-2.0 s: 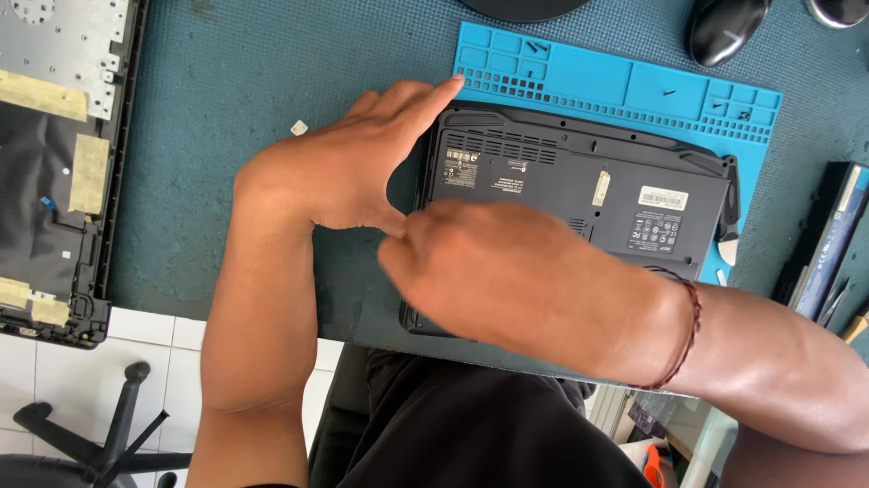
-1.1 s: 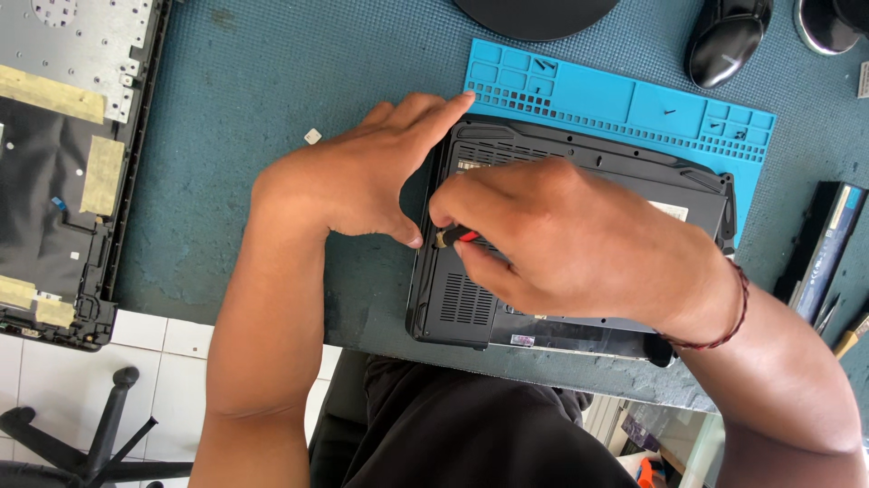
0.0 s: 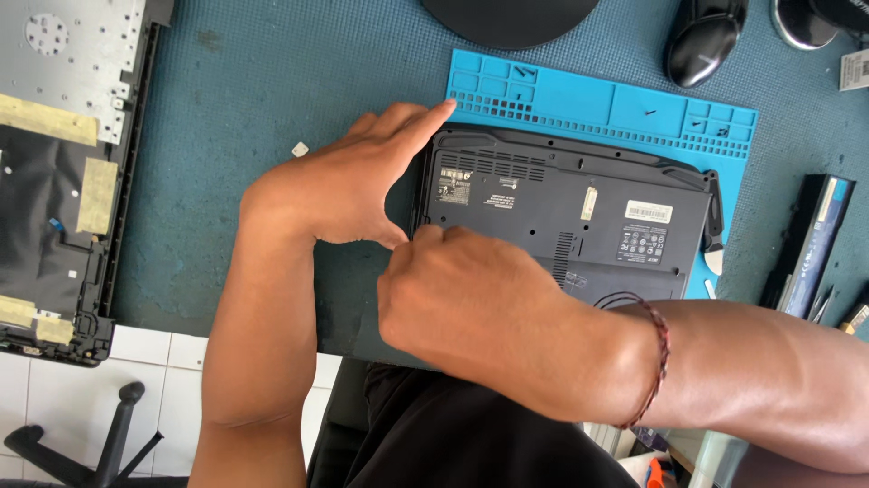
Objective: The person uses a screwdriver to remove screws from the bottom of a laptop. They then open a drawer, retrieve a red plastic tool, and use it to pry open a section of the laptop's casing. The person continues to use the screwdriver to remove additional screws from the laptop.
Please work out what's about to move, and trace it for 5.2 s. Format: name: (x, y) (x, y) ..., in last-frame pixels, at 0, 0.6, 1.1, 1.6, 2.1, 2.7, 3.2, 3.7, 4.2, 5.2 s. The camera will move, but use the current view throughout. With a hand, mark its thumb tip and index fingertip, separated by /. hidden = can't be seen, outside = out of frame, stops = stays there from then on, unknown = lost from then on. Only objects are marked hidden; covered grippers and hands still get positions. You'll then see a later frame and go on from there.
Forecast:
black and red precision screwdriver: hidden hidden hidden (431, 246) (459, 204) hidden hidden hidden hidden hidden
left hand: (404, 251)/(447, 101) (410, 239)/(448, 102) (413, 254)/(444, 101) (404, 257)/(445, 102) (406, 256)/(446, 103) (415, 250)/(447, 104) (433, 251)/(450, 105) (430, 250)/(454, 102) (393, 222)/(452, 104) (403, 224)/(454, 106)
right hand: (436, 285)/(425, 289) (432, 278)/(427, 297) (470, 270)/(443, 270) (449, 250)/(447, 241) (447, 203)/(475, 197) (431, 266)/(436, 279) (445, 292)/(432, 329) (446, 291)/(430, 329) (426, 267)/(423, 311) (397, 266)/(389, 288)

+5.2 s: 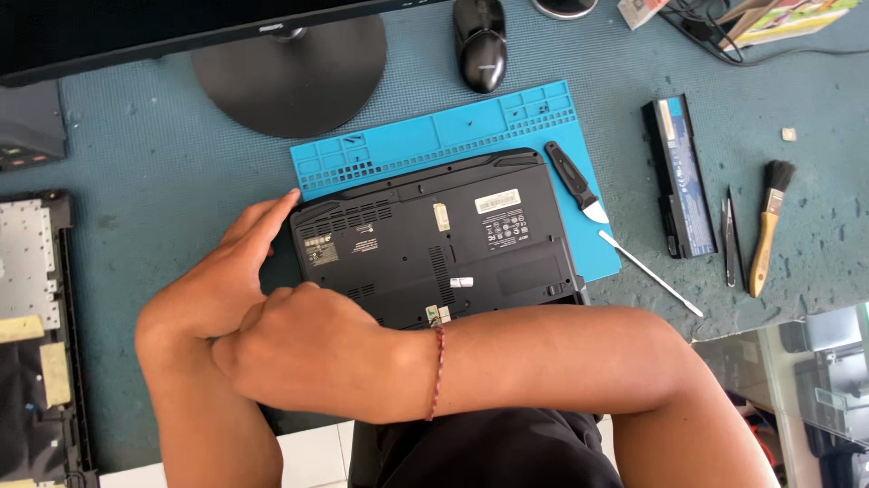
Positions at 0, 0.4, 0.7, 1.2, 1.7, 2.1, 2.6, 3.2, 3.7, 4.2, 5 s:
black laptop: (437, 266) (437, 266) (437, 266) (437, 266) (437, 266) (437, 266) (437, 266) (437, 266) (468, 260) (469, 253) (469, 253)
left hand: (280, 303)/(293, 195) (273, 308)/(293, 192) (282, 310)/(292, 191) (290, 296)/(287, 194) (301, 319)/(287, 196) (288, 315)/(287, 196) (307, 303)/(308, 198) (312, 367)/(323, 374) (380, 355)/(335, 298) (430, 381)/(347, 309) (432, 382)/(332, 301)
right hand: (282, 339)/(279, 361) (270, 365)/(241, 362) (288, 348)/(277, 360) (304, 330)/(271, 345) (310, 301)/(278, 312) (308, 308)/(275, 317) (292, 331)/(298, 339) (300, 321)/(297, 317) (354, 293)/(344, 290) (356, 314)/(350, 323) (341, 293)/(342, 293)

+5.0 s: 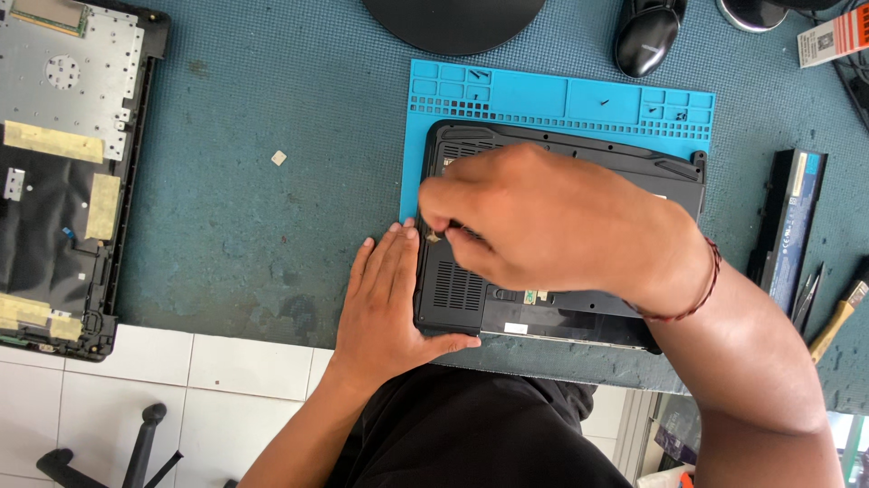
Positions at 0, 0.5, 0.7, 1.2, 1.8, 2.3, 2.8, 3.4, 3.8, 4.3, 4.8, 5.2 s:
black laptop: (557, 235) (557, 235) (557, 235) (557, 235) (564, 242) (599, 240) (563, 232) (537, 233) (560, 240) stops
black and red precision screwdriver: (443, 233) (450, 215) (469, 197) (766, 238) (714, 283) (775, 302) (759, 299) (680, 264) (556, 253) (451, 224) hidden hidden
left hand: (482, 346)/(413, 232) (478, 346)/(404, 231) (475, 341)/(418, 242) (467, 333)/(405, 219) (494, 343)/(431, 215) (548, 422)/(462, 261) (509, 389)/(431, 245) (488, 343)/(404, 204) (480, 324)/(406, 204) (445, 283)/(413, 221) (442, 281)/(417, 225) (441, 280)/(420, 227)
right hand: (458, 227)/(457, 227) (445, 215)/(476, 206) (459, 197)/(478, 196) (735, 232)/(750, 258) (654, 276)/(699, 292) (700, 282)/(747, 300) (674, 280)/(724, 295) (633, 268)/(665, 273) (565, 270)/(556, 233) (447, 214)/(473, 225) (437, 212)/(430, 214) (435, 212)/(418, 212)

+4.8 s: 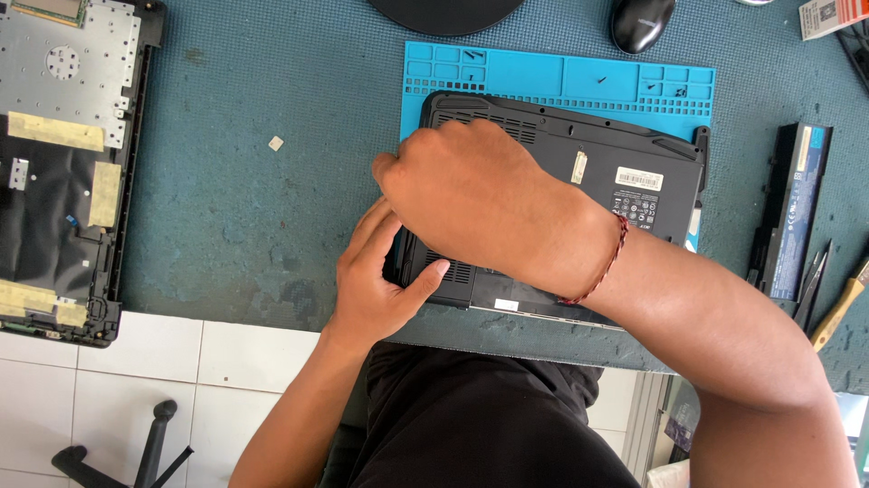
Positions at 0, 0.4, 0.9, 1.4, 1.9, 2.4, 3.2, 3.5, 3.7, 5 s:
black laptop: (553, 210) (553, 210) (553, 210) (553, 210) (558, 216) (535, 209) (523, 209) (524, 199) stops
black and red precision screwdriver: hidden hidden hidden (541, 213) (694, 239) (674, 252) (666, 285) (663, 292) (668, 283) (666, 269)
left hand: (441, 259)/(415, 204) (440, 258)/(418, 206) (435, 255)/(416, 209) (458, 262)/(421, 201) (484, 270)/(463, 196) (475, 293)/(440, 217) (634, 349)/(661, 316) (633, 345)/(658, 307) (634, 336)/(656, 301) (630, 429)/(689, 392)
right hand: (434, 188)/(427, 190) (432, 189)/(415, 189) (427, 198)/(412, 201) (545, 214)/(559, 207) (705, 252)/(704, 240) (694, 263)/(679, 253) (667, 296)/(697, 285) (679, 313)/(697, 309) (688, 301)/(699, 307) (679, 364)/(676, 358)

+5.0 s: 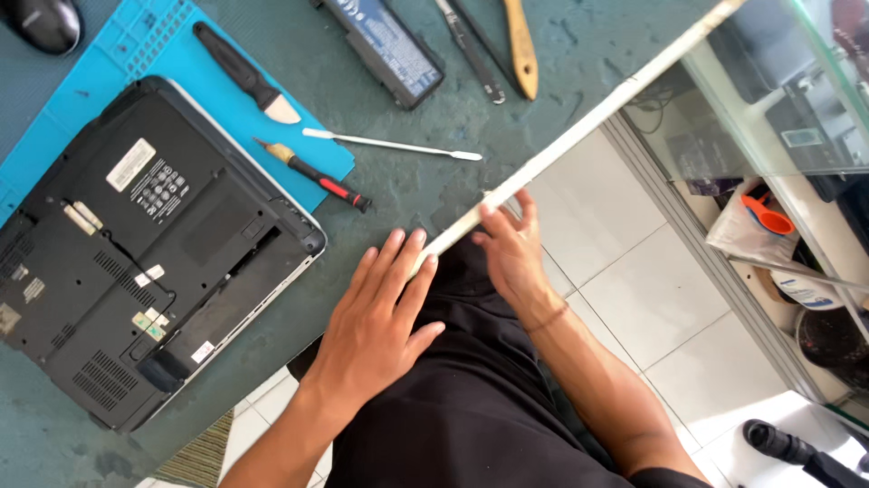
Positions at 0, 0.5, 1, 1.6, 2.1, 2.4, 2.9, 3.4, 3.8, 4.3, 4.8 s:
cream wooden drawer: (577, 133) (584, 179) (569, 205) (571, 214) (570, 214) (570, 212) (577, 214) (584, 227) (605, 261) (616, 277) (616, 277)
left hand: (441, 323)/(435, 256) (416, 321)/(416, 296) (398, 319)/(405, 274) (375, 296)/(383, 285) (369, 295)/(380, 287) (371, 294)/(379, 284) (371, 293)/(381, 284) (375, 288)/(383, 288) (373, 290)/(380, 288) (370, 299)/(380, 292) (370, 299)/(381, 290)
right hand: (483, 205)/(512, 185) (494, 264)/(513, 245) (445, 302)/(451, 268) (450, 297)/(461, 239) (423, 291)/(442, 229) (421, 291)/(445, 230) (422, 289)/(443, 230) (430, 302)/(451, 232) (461, 337)/(476, 284) (468, 348)/(487, 313) (458, 331)/(477, 312)

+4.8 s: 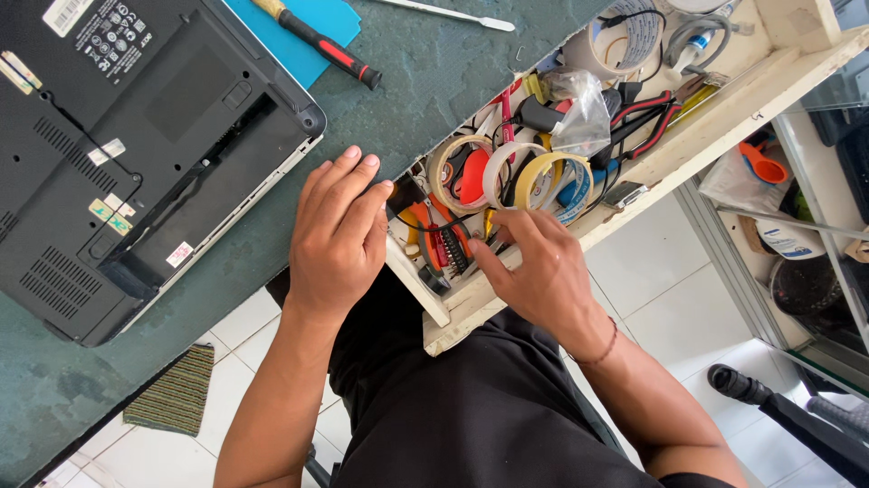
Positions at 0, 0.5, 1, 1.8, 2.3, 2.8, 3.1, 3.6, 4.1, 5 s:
red-handled screwdriver: hidden hidden hidden hidden (492, 125) (492, 133) (502, 139) (524, 156) (506, 172) (460, 214)
beige masking tape roll: (462, 174) (462, 174) (462, 174) (462, 174) (462, 174) (462, 174) (462, 174) (489, 206) (447, 216) (447, 216)
clear plastic bag: (580, 114) (580, 114) (580, 114) (580, 114) (580, 114) (609, 100) (636, 100) (659, 96) (629, 99) (629, 99)
left hand: (379, 194)/(392, 184) (372, 191)/(389, 188) (404, 227)/(402, 222) (420, 227)/(425, 188) (432, 182)/(440, 159) (426, 184)/(444, 146) (425, 182)/(432, 159) (458, 186)/(453, 178) (402, 215)/(417, 220) (358, 228)/(340, 227)
right hand: (470, 243)/(492, 223) (435, 209)/(442, 176) (417, 217)/(423, 197) (491, 151)/(480, 138) (500, 136)/(509, 128) (501, 138)/(516, 132) (515, 148)/(526, 136) (525, 156)/(532, 147) (447, 205)/(427, 162) (490, 228)/(479, 151)

